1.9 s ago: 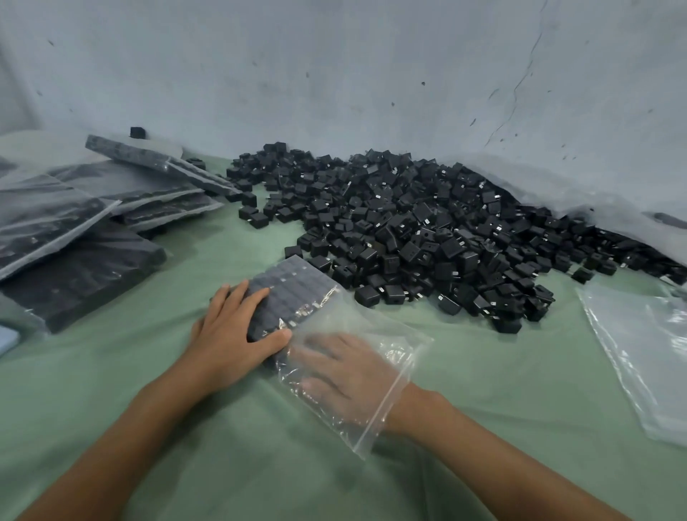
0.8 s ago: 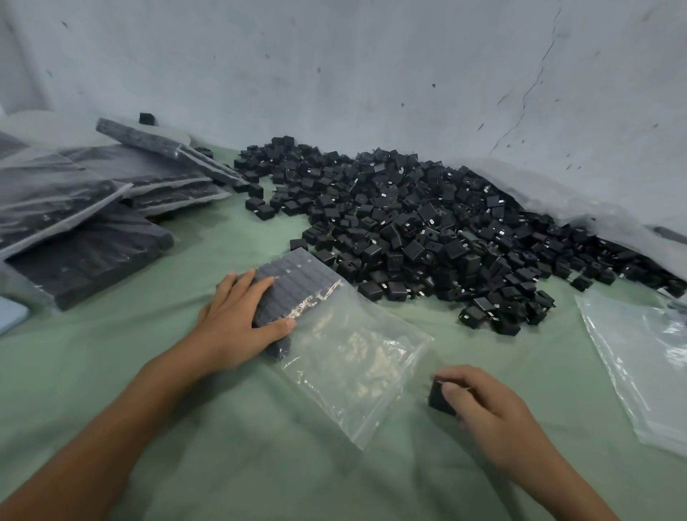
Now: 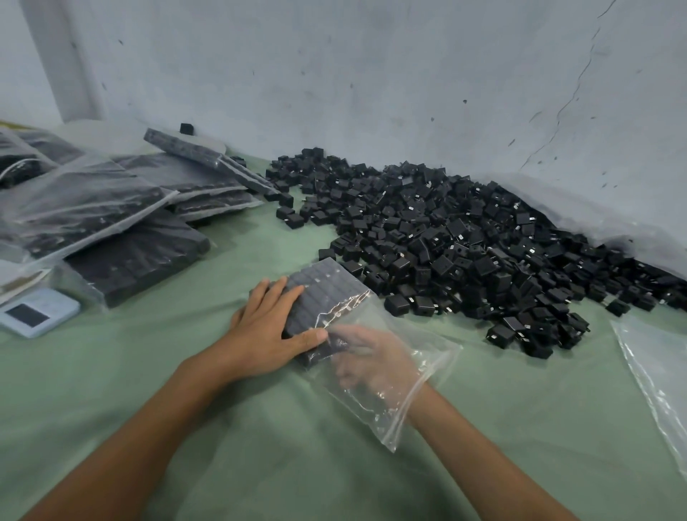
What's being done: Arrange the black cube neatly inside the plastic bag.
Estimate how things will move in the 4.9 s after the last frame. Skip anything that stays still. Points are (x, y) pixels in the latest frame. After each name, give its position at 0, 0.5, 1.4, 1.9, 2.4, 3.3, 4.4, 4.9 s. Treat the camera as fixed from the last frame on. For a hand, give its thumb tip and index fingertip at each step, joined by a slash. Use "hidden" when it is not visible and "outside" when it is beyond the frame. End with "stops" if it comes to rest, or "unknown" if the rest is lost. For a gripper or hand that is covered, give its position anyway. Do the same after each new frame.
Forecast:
black cube charger: (336, 343) (320, 348) hidden hidden hidden hidden hidden hidden
black cube charger: (424, 305) (424, 305) (424, 305) (425, 306) (454, 420) (348, 345) stops
left hand: (327, 331)/(301, 283) (325, 327)/(301, 283) (331, 322)/(304, 283) (330, 321)/(304, 282) (329, 321)/(303, 283) (330, 323)/(305, 284) (338, 327)/(338, 315) (337, 330)/(347, 326)
right hand: (328, 357)/(323, 342) (330, 344)/(322, 329) (468, 397)/(455, 398) (417, 309)/(416, 291) (452, 434)/(436, 402) (351, 348)/(345, 339) (347, 349)/(334, 328) (356, 351)/(372, 305)

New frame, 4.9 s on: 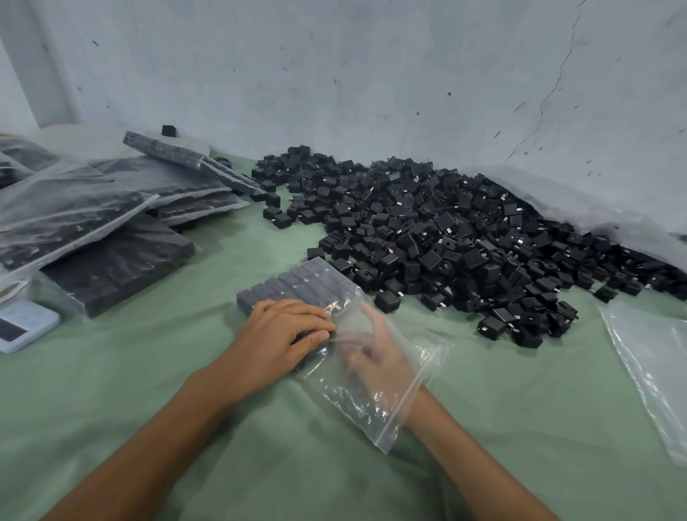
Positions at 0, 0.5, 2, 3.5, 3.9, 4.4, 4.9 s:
black cube charger: (491, 328) (492, 328) (335, 332) hidden hidden hidden hidden
black cube charger: (388, 301) (388, 301) (388, 301) (398, 303) (487, 381) (362, 336) (350, 317)
right hand: (347, 350)/(361, 303) (506, 347)/(491, 332) (339, 338)/(334, 328) (389, 313)/(392, 299) (488, 383)/(476, 374) (368, 347)/(352, 331) (356, 337)/(342, 314)

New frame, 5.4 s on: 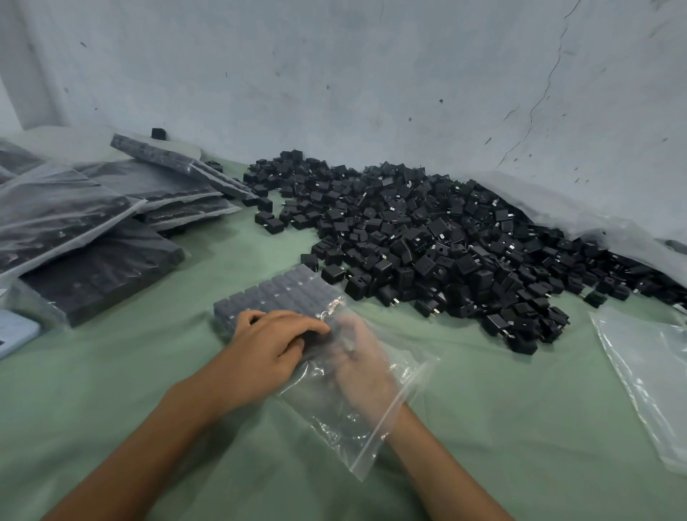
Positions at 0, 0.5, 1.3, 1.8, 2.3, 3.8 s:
black cube charger: hidden hidden (379, 270) (451, 301) (382, 399) (342, 324)
left hand: (299, 336)/(329, 326) (307, 334)/(340, 314) (311, 332)/(342, 313) (307, 331)/(340, 313) (309, 330)/(340, 312) (326, 327)/(338, 314)
right hand: (336, 348)/(326, 329) (334, 360)/(332, 325) (395, 277)/(369, 252) (450, 306)/(437, 290) (385, 418)/(373, 392) (352, 334)/(343, 327)

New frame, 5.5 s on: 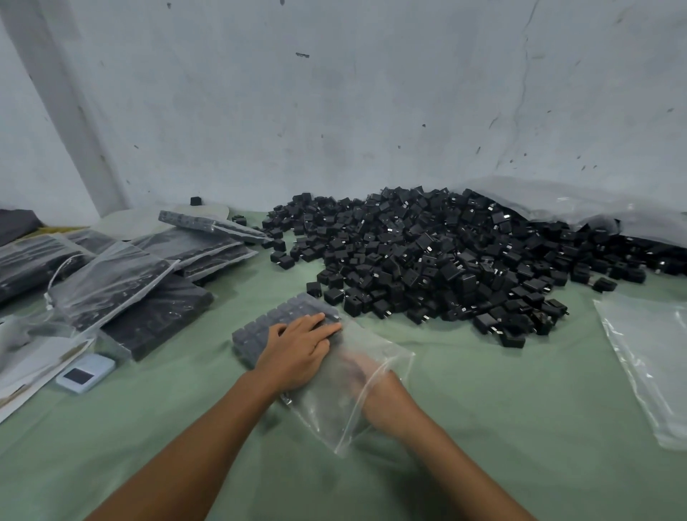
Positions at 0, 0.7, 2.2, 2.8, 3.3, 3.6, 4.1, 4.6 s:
black cube charger: (513, 339) (518, 333) (345, 336) (347, 334) (344, 332) (340, 331) hidden hidden
left hand: (324, 335)/(338, 319) (326, 335)/(340, 317) (328, 335)/(340, 319) (327, 338)/(340, 320) (328, 337)/(339, 318) (328, 337)/(339, 318) (327, 339)/(326, 312) (330, 340)/(322, 313)
right hand: (354, 379)/(341, 366) (504, 331)/(510, 333) (351, 338)/(353, 335) (356, 345)/(364, 342) (345, 350)/(346, 338) (348, 348)/(348, 336) (344, 353)/(348, 341) (335, 346)/(335, 343)

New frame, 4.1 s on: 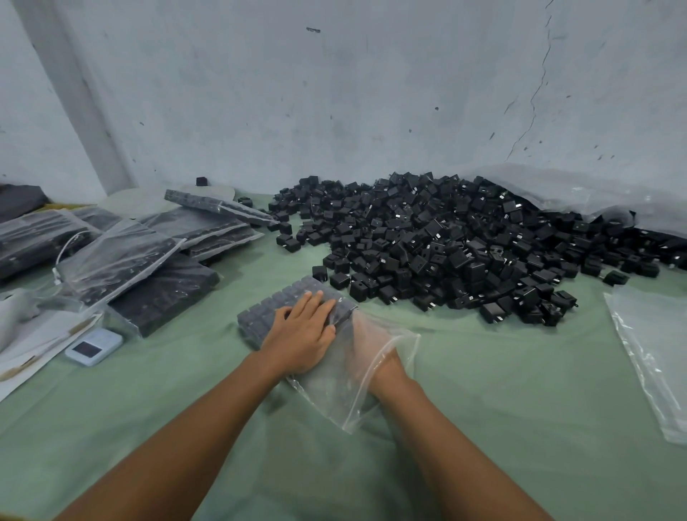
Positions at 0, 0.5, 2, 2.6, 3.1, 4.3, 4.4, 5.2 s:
clear zip bag with black cubes: (330, 346) (329, 346) (329, 349) (329, 348) (332, 351) (361, 356) stops
left hand: (332, 322)/(331, 295) (335, 323)/(327, 296) (342, 317)/(344, 303) (341, 319)/(343, 303) (317, 314)/(305, 294) (325, 318)/(320, 308) stops
right hand: (348, 336)/(353, 325) (340, 330)/(339, 326) (351, 342)/(352, 334) (352, 335)/(352, 324) (354, 341)/(358, 318) (385, 345)/(378, 327) (385, 344)/(378, 327) (386, 346)/(383, 327)

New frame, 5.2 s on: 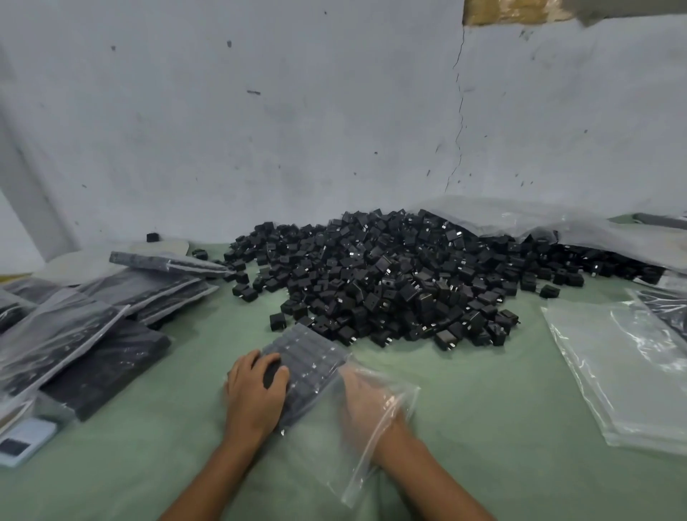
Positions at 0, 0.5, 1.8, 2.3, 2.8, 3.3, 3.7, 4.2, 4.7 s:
black cube charger: (445, 339) (445, 339) (445, 339) (445, 339) (445, 339) (444, 346) (444, 342) (415, 440) (359, 405)
right hand: (346, 392)/(342, 372) (333, 406)/(331, 387) (342, 391)/(336, 380) (338, 388)/(336, 372) (412, 406)/(414, 420) (436, 351)/(440, 345) (442, 343)/(449, 334) (419, 427)/(402, 432) (368, 420)/(351, 407)

